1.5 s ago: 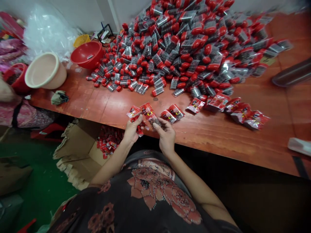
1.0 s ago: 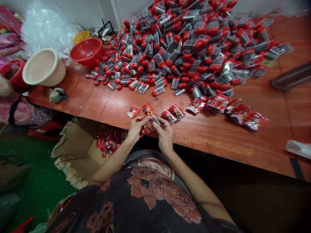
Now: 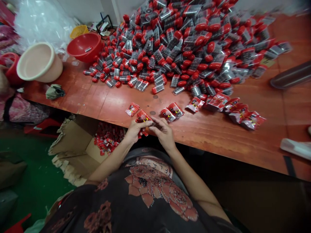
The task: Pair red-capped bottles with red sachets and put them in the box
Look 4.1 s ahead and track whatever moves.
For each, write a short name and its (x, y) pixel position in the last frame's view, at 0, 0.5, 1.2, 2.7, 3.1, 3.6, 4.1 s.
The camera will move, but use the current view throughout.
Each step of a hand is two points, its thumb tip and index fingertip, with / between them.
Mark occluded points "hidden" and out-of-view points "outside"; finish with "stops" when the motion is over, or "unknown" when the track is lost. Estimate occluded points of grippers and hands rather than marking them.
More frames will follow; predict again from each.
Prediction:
bunch of red sachets: (141, 126) (144, 123) (140, 121) (127, 116) (131, 117) stops
red-capped bottle: (147, 120) (160, 117) hidden hidden hidden hidden hidden
red printed sachet: (142, 117) (158, 115) hidden hidden hidden hidden hidden
red-capped bottle: (157, 89) (157, 89) (157, 89) (142, 103) (146, 112) (148, 116) (147, 118)
left hand: (152, 121)/(148, 124) (153, 119)/(151, 114) (145, 117)/(142, 110) (130, 108)/(130, 108) (134, 109)/(134, 110) (136, 111)/(135, 110) (138, 112)/(137, 111)
right hand: (151, 127)/(151, 117) (162, 123)/(163, 115) (147, 123)/(148, 114) (145, 105)/(144, 103) (147, 117)/(147, 112) (151, 121)/(150, 115) (152, 123)/(149, 116)

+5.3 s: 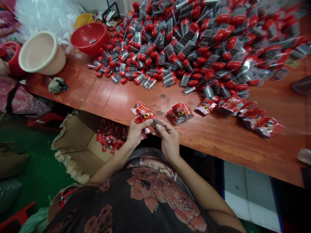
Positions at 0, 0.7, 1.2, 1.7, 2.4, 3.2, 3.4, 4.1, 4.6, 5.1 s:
bunch of red sachets: (142, 126) (143, 125) (140, 120) (144, 125) (146, 126) (143, 124) (146, 126) (159, 120) (124, 139) (128, 132)
bunch of filled red sachets: (180, 113) (180, 113) (180, 113) (180, 113) (180, 113) (180, 113) (180, 113) (180, 113) (136, 128) (110, 140)
red printed sachet: (145, 113) (147, 114) (143, 117) (147, 115) (148, 114) (153, 120) (155, 122) hidden hidden hidden
left hand: (153, 120)/(149, 117) (155, 121)/(150, 120) (151, 119)/(147, 108) (156, 122)/(152, 120) (158, 122)/(154, 120) (153, 121)/(150, 116) (157, 123)/(153, 117) (168, 119)/(164, 114) (129, 136)/(128, 128) unknown
right hand: (158, 126)/(157, 119) (160, 125)/(160, 118) (159, 129)/(156, 119) (158, 128)/(158, 121) (156, 130)/(157, 124) (159, 131)/(160, 119) (159, 129)/(161, 124) (182, 113)/(190, 102) (133, 135)/(136, 118) (107, 139)/(108, 135)

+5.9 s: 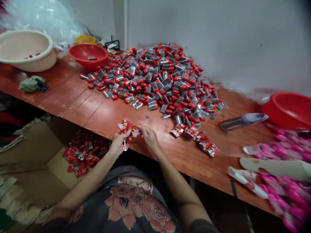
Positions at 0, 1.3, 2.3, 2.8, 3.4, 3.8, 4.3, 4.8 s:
bunch of red sachets: (124, 135) (130, 128) (130, 129) (132, 130) (131, 131) (133, 132) (129, 130) (130, 132)
red-capped bottle: hidden (146, 130) (145, 135) (148, 136) stops
left hand: (132, 130)/(130, 128) (137, 122)/(135, 122) (139, 126)/(134, 122) (139, 126)/(135, 127) (140, 127)/(135, 129) (141, 129)/(137, 131) (136, 124)/(133, 124) (138, 127)/(136, 128)
right hand: (141, 126)/(139, 130) (148, 133)/(148, 127) (146, 139)/(145, 131) (148, 139)/(147, 132) (148, 139)/(147, 132) (145, 138)/(146, 131) (148, 137)/(146, 131) (148, 137)/(147, 132)

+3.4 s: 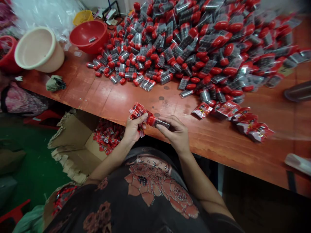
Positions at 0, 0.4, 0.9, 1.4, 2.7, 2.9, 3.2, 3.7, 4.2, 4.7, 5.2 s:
bunch of red sachets: (139, 118) (141, 120) (138, 117) (139, 119) (138, 123) (138, 124) (140, 125) (141, 125) (144, 128) (141, 125) (139, 125)
left hand: (148, 113)/(144, 116) (149, 115)/(146, 117) (143, 109)/(142, 110) (147, 113)/(145, 114) (150, 122)/(144, 118) (149, 122)/(144, 120) (151, 123)/(146, 118) (153, 123)/(148, 120) (155, 125)/(149, 121) (152, 121)/(148, 116) (150, 121)/(144, 120)
right hand: (158, 126)/(157, 118) (156, 125)/(156, 117) (159, 124)/(157, 117) (159, 123)/(158, 118) (152, 128)/(150, 123) (152, 127)/(154, 122) (153, 128)/(156, 119) (153, 130)/(158, 119) (155, 130)/(160, 121) (153, 130)/(156, 119) (151, 131)/(153, 121)

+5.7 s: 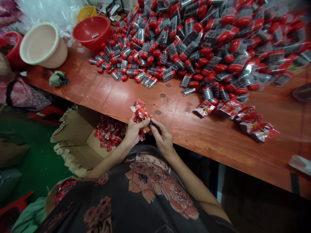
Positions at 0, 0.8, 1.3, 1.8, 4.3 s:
bunch of red sachets: (140, 122) (142, 126) (147, 122) (133, 109) (144, 107)
red-capped bottle: (149, 120) (149, 120) (170, 115) (171, 113) (171, 113)
red printed sachet: (143, 115) (147, 117) (169, 115) (170, 112) (170, 112)
left hand: (151, 119)/(147, 117) (154, 122)/(151, 119) (149, 119)/(147, 109) (137, 105)/(136, 104) (152, 107)/(150, 104)
right hand: (152, 128)/(151, 119) (151, 128)/(152, 117) (172, 119)/(174, 113) (144, 103)/(142, 100) (165, 115)/(161, 111)

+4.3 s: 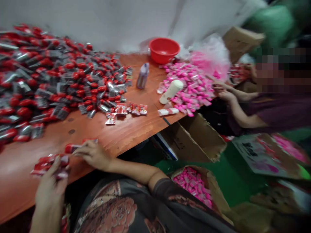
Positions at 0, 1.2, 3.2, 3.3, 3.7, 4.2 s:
bunch of red sachets: (50, 167) (49, 172) hidden (52, 168) (54, 173) (47, 180)
red-capped bottle: (74, 149) (78, 161) (81, 159) (79, 160) (80, 162) (72, 170)
left hand: (63, 157)/(57, 157) (62, 163)/(62, 161) unknown
right hand: (78, 154)/(74, 153) (83, 164)/(76, 156) (74, 165)/(74, 153) (76, 165)/(76, 155) (83, 167)/(80, 156) (79, 175)/(71, 166)

